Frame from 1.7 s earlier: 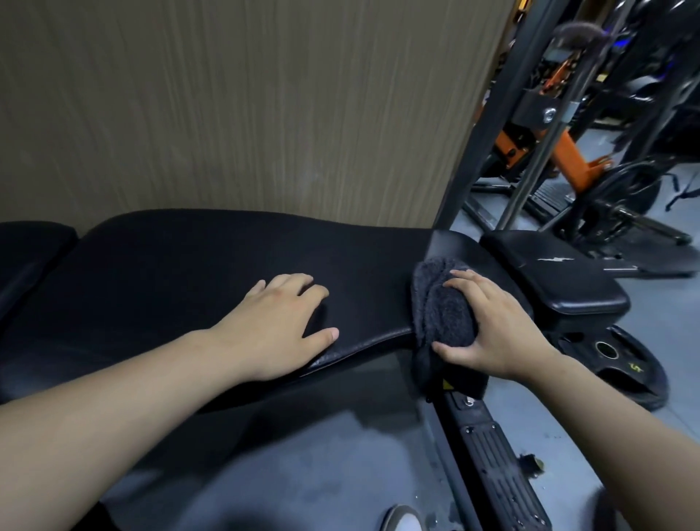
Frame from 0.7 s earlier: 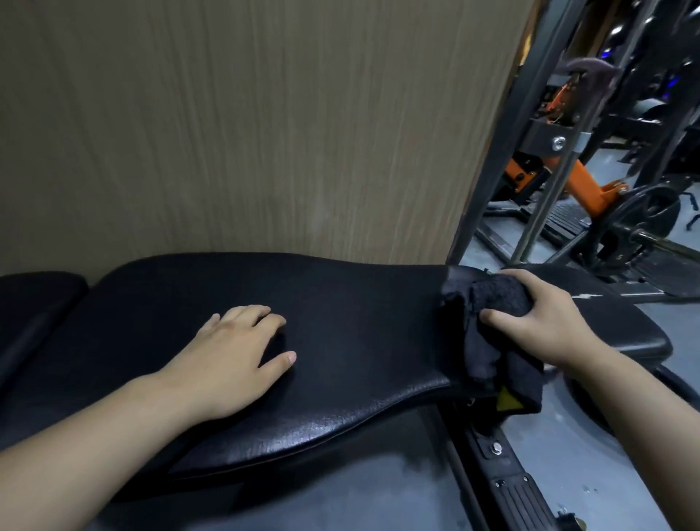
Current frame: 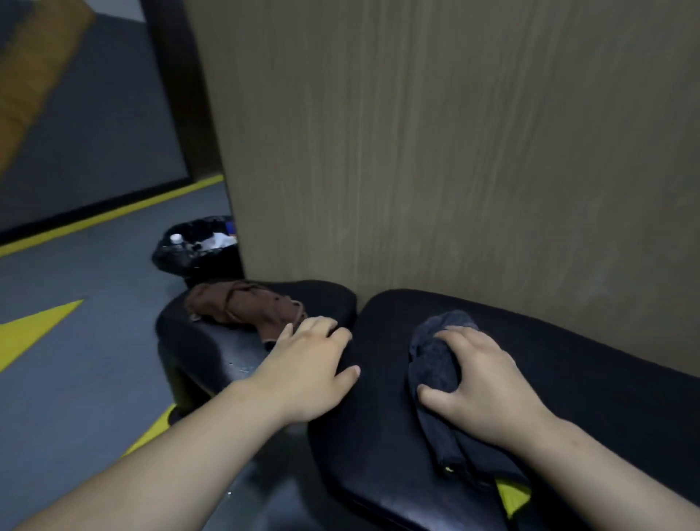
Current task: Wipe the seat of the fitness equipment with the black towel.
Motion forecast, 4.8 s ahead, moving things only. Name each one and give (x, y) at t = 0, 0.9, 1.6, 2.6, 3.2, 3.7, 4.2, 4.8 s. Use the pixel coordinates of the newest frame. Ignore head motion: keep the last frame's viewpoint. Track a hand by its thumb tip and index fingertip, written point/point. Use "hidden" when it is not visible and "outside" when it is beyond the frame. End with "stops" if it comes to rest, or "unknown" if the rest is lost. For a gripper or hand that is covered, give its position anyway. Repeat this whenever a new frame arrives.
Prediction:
black towel: (454, 394) (384, 358) (289, 342) (196, 328) (288, 338) (193, 332) (200, 299) (209, 328)
brown towel: (243, 305) (276, 310) (177, 289) (155, 273) (193, 281) (188, 273) (286, 353) (285, 339)
left hand: (359, 361)/(351, 328) (270, 313)/(269, 285) (187, 272)/(172, 270) (158, 256)/(140, 261) (204, 258)/(187, 263) (202, 245)/(187, 247) (290, 281)/(293, 279) (250, 297)/(228, 266)
right hand: (420, 386)/(431, 333) (374, 379)/(376, 307) (259, 350)/(279, 291) (182, 331)/(210, 284) (262, 341)/(290, 295) (162, 314)/(225, 258) (292, 253)/(287, 256) (248, 309)/(276, 275)

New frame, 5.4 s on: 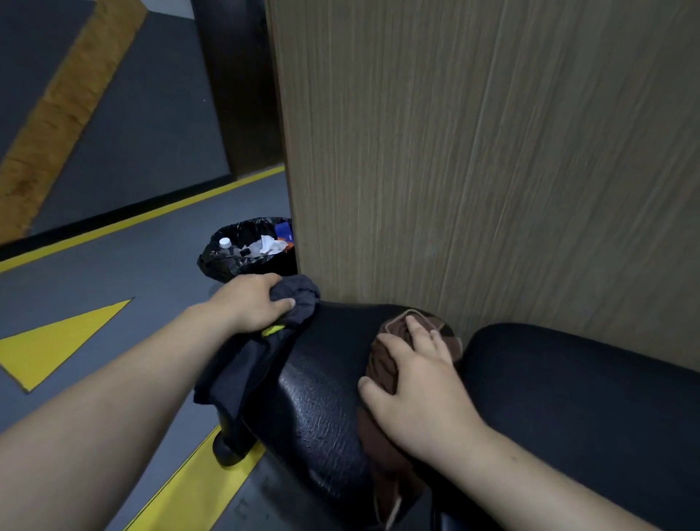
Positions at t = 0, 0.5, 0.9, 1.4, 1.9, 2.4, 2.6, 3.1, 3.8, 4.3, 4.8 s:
black towel: (254, 345) (266, 326) (383, 304) (427, 313) (386, 307) (409, 319) (454, 347) (446, 354) (396, 440) (300, 429) (254, 423)
brown towel: (388, 400) (339, 376) (355, 398) (355, 398) (356, 401) (307, 363) (304, 357) (315, 352) (328, 320) stops
left hand: (299, 298)/(283, 280) (310, 291)/(309, 283) (412, 294)/(403, 296) (442, 303)/(430, 283) (405, 377)/(361, 324) (344, 331)/(321, 308) (341, 319)/(317, 299) (345, 328)/(336, 298) (291, 291)/(279, 306) (235, 308)/(238, 323) (234, 320)/(248, 316)
right hand: (357, 369)/(376, 320) (304, 395)/(329, 335) (465, 385)/(460, 321) (435, 316)/(446, 274) (392, 305)/(407, 296) (416, 306)/(426, 294) (428, 311)/(456, 314) (438, 387)/(434, 313) outside/(375, 413) outside/(272, 449) outside/(219, 448)

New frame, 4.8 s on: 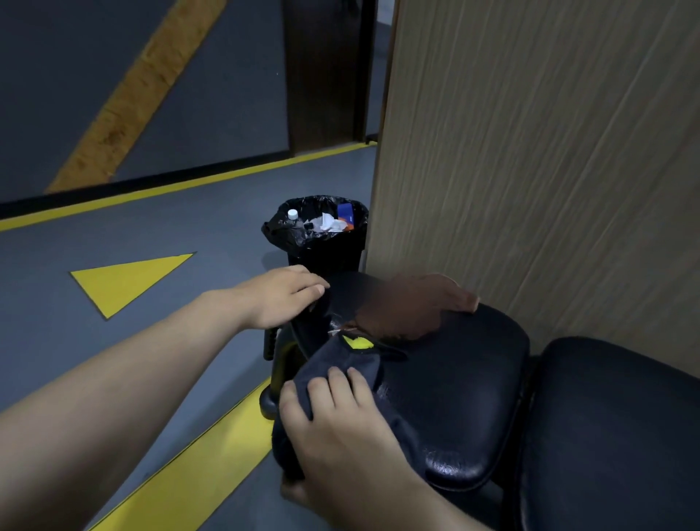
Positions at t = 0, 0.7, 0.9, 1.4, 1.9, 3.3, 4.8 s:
black towel: (334, 381) (295, 313) (288, 314) (309, 283) (289, 318) (475, 395) (469, 372)
brown towel: (407, 307) (407, 307) (407, 307) (407, 307) (407, 307) (426, 304) (400, 312)
left hand: (321, 285)/(329, 284) (248, 255)/(245, 260) (247, 249)/(243, 253) (254, 245)/(251, 250) (264, 237)/(260, 246) (439, 305)/(408, 279) (413, 308)/(408, 286)
right hand: (296, 496)/(303, 395) (251, 349)/(266, 294) (249, 319)/(273, 280) (293, 262)/(324, 254) (255, 316)/(282, 283) (479, 368)/(493, 346) (459, 350)/(474, 317)

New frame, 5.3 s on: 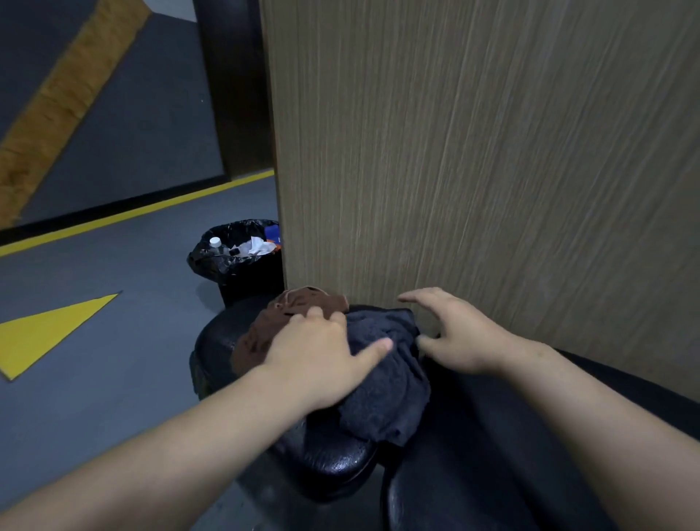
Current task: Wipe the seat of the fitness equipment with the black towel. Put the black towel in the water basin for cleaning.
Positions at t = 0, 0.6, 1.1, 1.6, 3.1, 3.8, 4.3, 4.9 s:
black towel: (383, 374) (374, 378) (389, 368) (391, 354) (608, 472) hidden hidden hidden
left hand: (390, 341)/(336, 323) (379, 399)/(367, 348) (380, 390)/(405, 347) (387, 368)/(384, 333) (526, 471)/(521, 428) unknown
right hand: (417, 338)/(399, 295) (392, 377)/(361, 322) (419, 377)/(442, 347) (397, 390)/(409, 338) (645, 522)/(636, 475) unknown

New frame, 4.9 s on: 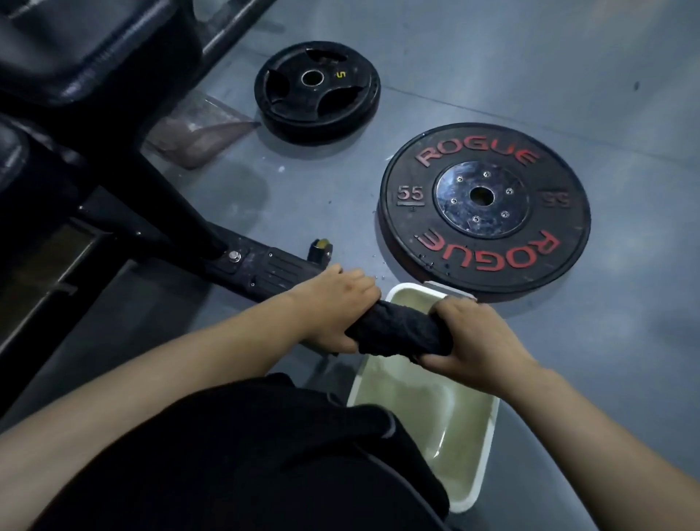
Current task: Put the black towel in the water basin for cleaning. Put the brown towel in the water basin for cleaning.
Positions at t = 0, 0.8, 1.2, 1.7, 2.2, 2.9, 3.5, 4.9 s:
black towel: (398, 331) (385, 336) (378, 336) (390, 338) (374, 332) (364, 327) stops
left hand: (365, 341)/(364, 304) (362, 338)/(366, 303) (352, 343)/(367, 295) (368, 338)/(369, 302) (360, 346)/(359, 289) (249, 292)/(237, 229) unknown
right hand: (417, 358)/(437, 331) (394, 359)/(406, 321) (387, 360)/(397, 317) (398, 359)/(408, 323) (377, 354)/(396, 296) (305, 293)/(303, 199) unknown

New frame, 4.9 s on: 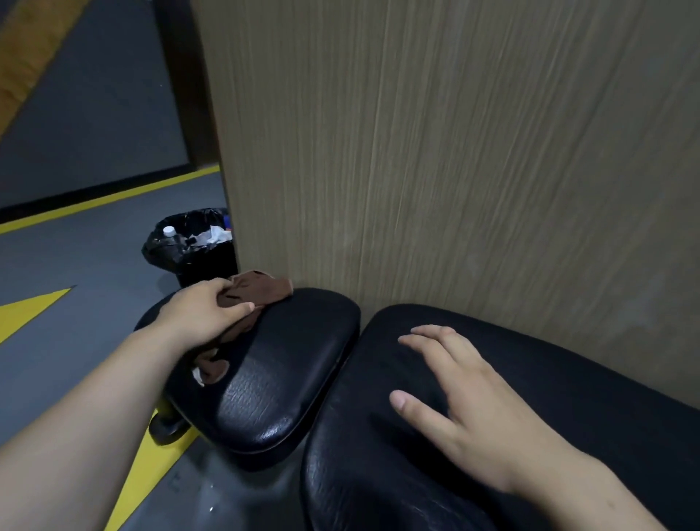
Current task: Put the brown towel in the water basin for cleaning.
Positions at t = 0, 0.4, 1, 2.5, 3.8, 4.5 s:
brown towel: (241, 312) (264, 327) (260, 334) hidden hidden hidden
left hand: (254, 302)/(235, 285) (275, 334)/(287, 301) (248, 357)/(256, 326) unknown
right hand: (399, 400)/(396, 333) (280, 339)/(295, 277) (266, 358)/(274, 313) unknown

